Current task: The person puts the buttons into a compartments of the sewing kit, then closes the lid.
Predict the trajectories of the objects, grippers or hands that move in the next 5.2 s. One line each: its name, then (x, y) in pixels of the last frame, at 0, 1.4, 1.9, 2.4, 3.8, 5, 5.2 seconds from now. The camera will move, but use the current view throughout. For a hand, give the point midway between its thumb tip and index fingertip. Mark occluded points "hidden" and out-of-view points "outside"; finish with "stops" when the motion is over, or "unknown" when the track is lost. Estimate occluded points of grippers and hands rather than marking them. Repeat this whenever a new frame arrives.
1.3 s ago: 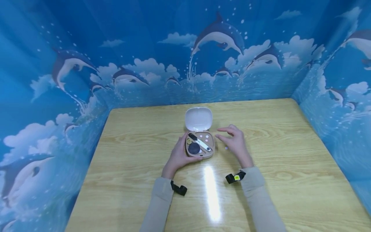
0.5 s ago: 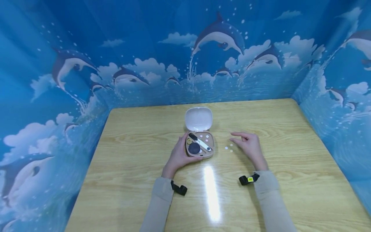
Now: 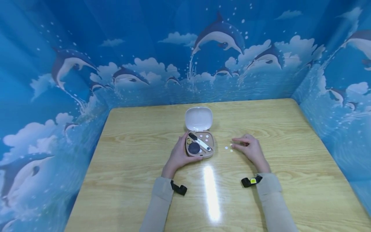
small white button: (231, 145) (232, 145) (232, 144) (230, 143) (217, 134) (203, 136) (203, 136)
right hand: (232, 143) (232, 145) (232, 145) (231, 143) (217, 134) (204, 137) (203, 137)

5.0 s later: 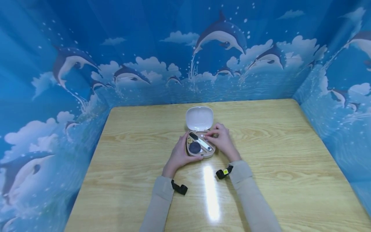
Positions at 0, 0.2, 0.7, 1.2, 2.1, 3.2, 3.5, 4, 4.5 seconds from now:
right hand: (204, 137) (204, 137) (205, 136) (207, 134) (217, 133) (227, 143) (227, 146) stops

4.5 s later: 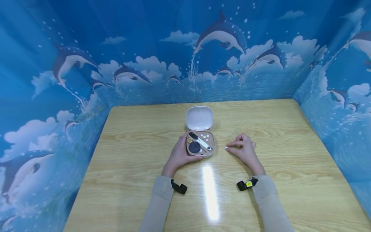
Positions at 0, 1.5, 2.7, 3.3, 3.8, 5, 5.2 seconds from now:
small white button: (227, 148) (225, 143) (213, 137) stops
right hand: (227, 148) (226, 144) (212, 137) (209, 139) (209, 139) (214, 135) (216, 135)

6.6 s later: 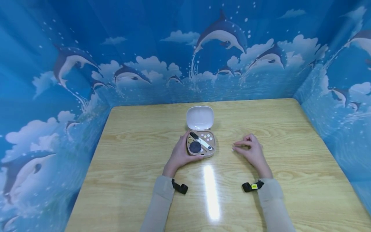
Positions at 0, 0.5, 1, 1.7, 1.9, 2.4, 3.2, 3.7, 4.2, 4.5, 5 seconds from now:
small white button: (232, 150) (233, 150) (233, 149) (233, 149) (233, 150) (233, 149) (231, 146) (228, 142) (222, 138) (217, 138) (213, 140)
right hand: (234, 147) (234, 150) (234, 151) (234, 151) (234, 151) (234, 151) (232, 147) (230, 143) (223, 139) (217, 138) (213, 141)

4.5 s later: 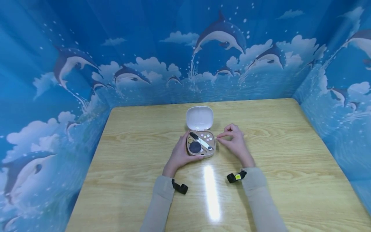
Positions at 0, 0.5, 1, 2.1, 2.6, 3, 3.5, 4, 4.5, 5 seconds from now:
right hand: (217, 138) (212, 141) (211, 142) (215, 126) (219, 115) (215, 111) (214, 115) (211, 123) (210, 134) (211, 142)

